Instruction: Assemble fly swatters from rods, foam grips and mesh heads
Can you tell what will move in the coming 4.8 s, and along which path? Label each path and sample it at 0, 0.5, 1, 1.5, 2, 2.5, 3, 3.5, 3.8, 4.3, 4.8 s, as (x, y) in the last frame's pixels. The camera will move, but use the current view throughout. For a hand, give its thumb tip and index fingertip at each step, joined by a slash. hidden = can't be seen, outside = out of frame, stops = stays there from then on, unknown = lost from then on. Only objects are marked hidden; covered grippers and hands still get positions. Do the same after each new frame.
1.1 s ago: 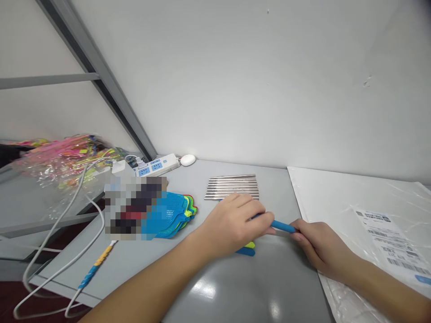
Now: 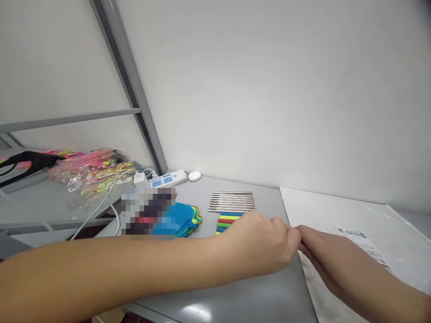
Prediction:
blue foam grip: (264, 249) (261, 264) (271, 285) (271, 295) (271, 277) outside outside (224, 261) (257, 252) (235, 290) (235, 275)
silver metal rod: hidden hidden (280, 288) (281, 297) (288, 319) outside outside (404, 218) (305, 240) (290, 218) (289, 218)
left hand: (276, 239)/(276, 241) (258, 275)/(243, 281) (278, 289)/(255, 304) (278, 295)/(256, 311) (250, 279)/(248, 280) outside outside (245, 249)/(232, 270) (273, 260)/(271, 261) (233, 297)/(237, 291) (226, 284)/(231, 276)
right hand: (302, 247)/(302, 259) (293, 273)/(285, 283) (297, 283)/(297, 297) (300, 287)/(300, 302) (273, 285)/(289, 311) outside outside (428, 239)/outside (325, 238)/(319, 237) (303, 223)/(296, 219) (302, 223)/(298, 218)

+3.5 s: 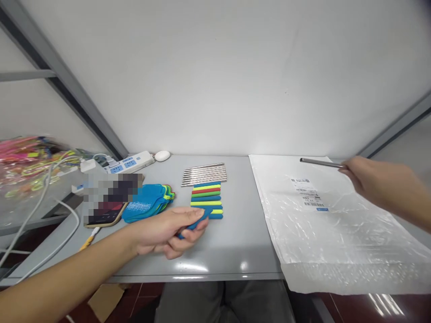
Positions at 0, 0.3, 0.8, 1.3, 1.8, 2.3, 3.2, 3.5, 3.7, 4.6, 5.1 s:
blue foam grip: (193, 225) (220, 210) (206, 245) (207, 235) (210, 231) (207, 225) (206, 229) stops
silver metal rod: (325, 163) (263, 195) (254, 181) (253, 181) (253, 181) (253, 182) (277, 166) (267, 167) (259, 176) (266, 189) (282, 172)
left hand: (209, 210)/(199, 230) (231, 212)/(231, 214) (205, 249)/(209, 244) (200, 243)/(205, 236) (204, 249)/(213, 230) (204, 249)/(213, 233) (203, 247)/(209, 235) (201, 248)/(207, 240) (199, 248)/(206, 242) (202, 246)/(208, 239) (203, 245)/(209, 234)
right hand: (335, 174)/(339, 183) (277, 190)/(273, 191) (263, 183)/(258, 181) (262, 183)/(260, 180) (262, 183)/(260, 180) (262, 184)/(260, 182) (276, 171)/(273, 176) (270, 175)/(268, 173) (268, 178)/(263, 175) (269, 178)/(261, 173) (278, 173)/(280, 164)

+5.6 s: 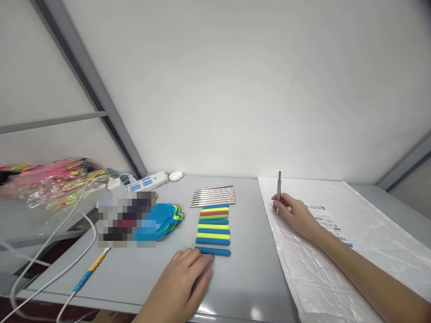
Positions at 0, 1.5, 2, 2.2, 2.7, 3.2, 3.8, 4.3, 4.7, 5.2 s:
blue foam grip: (213, 251) (213, 251) (213, 251) (213, 251) (221, 245) (232, 232) (222, 237) stops
silver metal rod: (279, 193) (211, 188) (209, 188) (215, 182) stops
left hand: (208, 272)/(216, 260) (214, 274)/(209, 273) (210, 269)/(216, 254) (228, 263)/(222, 227) (238, 242)/(224, 212) (243, 216)/(228, 198) (222, 184)/(221, 187) (227, 205)/(228, 203) (227, 206)/(227, 201) (228, 207)/(226, 205)
right hand: (276, 201)/(273, 201) (210, 185)/(211, 184) (209, 199)/(210, 188) (208, 197)/(210, 189) (201, 196)/(204, 189) (207, 188)/(205, 183) (225, 191)/(221, 181) (230, 234)/(220, 218) (234, 231)/(227, 226) (234, 232)/(229, 228)

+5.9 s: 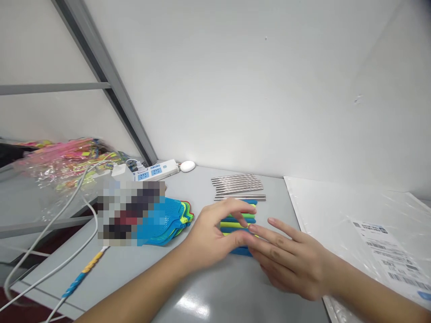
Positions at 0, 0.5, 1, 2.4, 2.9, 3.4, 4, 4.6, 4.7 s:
blue foam grip: (240, 252) (240, 252) (240, 252) (250, 246) (260, 284) (258, 279) stops
silver metal rod: (240, 199) (240, 199) (240, 199) (240, 199) (244, 199) (265, 203) (310, 222) (321, 223) (319, 226)
left hand: (256, 236)/(260, 218) (235, 216)/(243, 218) (245, 211)/(249, 210) (254, 263)/(255, 270) (264, 288)/(265, 289) (267, 285)/(264, 281) (270, 258)/(268, 244) (245, 182)/(240, 177) (245, 183)/(240, 179)
right hand: (265, 265)/(253, 256) (281, 264)/(266, 274) (298, 225)/(271, 221) (262, 224)/(258, 198) (267, 217)/(265, 204) (286, 201)/(283, 203) (304, 189)/(305, 193) (299, 184)/(295, 190) (298, 185)/(295, 190)

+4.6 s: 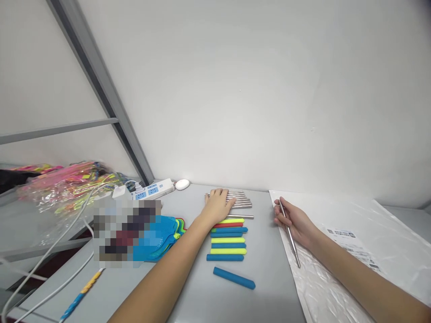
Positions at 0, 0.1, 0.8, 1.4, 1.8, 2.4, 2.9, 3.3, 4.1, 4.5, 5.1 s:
silver metal rod: (290, 232) (288, 235) (282, 237) (284, 245) (285, 251) (284, 263) (284, 261) (254, 259) stops
left hand: (234, 199)/(230, 194) (234, 200)/(230, 196) (232, 210)/(230, 201) (263, 307)/(251, 285) outside/(278, 315) outside/(286, 307) (303, 314)/(280, 296) (284, 314)/(262, 298) (245, 250)/(251, 241) (244, 250)/(250, 243) (244, 248)/(245, 241)
right hand: (279, 199)/(276, 205) (279, 200)/(276, 205) (275, 203)/(273, 206) (274, 205)/(271, 207) (271, 207)/(268, 210) (260, 221)/(258, 209) (259, 225)/(255, 212) (263, 222)/(259, 204) (254, 274)/(244, 270) (252, 276)/(245, 271) (255, 285)/(243, 273)

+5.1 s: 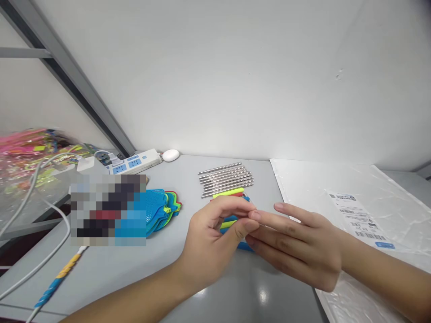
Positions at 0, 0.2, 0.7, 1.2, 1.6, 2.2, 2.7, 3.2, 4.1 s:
blue foam grip: (244, 246) (244, 246) (244, 246) (244, 246) (244, 246) (244, 246) (254, 253) (261, 258) (257, 278)
silver metal rod: (267, 231) (267, 231) (267, 231) (267, 231) (267, 231) (267, 231) (269, 221) (287, 186) (298, 203)
left hand: (254, 220)/(257, 212) (254, 221)/(256, 213) (252, 222)/(256, 213) (250, 219)/(254, 205) (251, 216)/(254, 204) (241, 201)/(239, 203) (269, 277)/(255, 259) (260, 265)/(266, 270) (247, 266)/(267, 269)
right hand: (265, 256)/(250, 245) (267, 259)/(250, 246) (270, 256)/(250, 243) (266, 256)/(249, 246) (265, 253)/(248, 241) (287, 217)/(264, 212) (281, 236)/(283, 234) (313, 193)/(305, 201) (322, 180)/(321, 199)

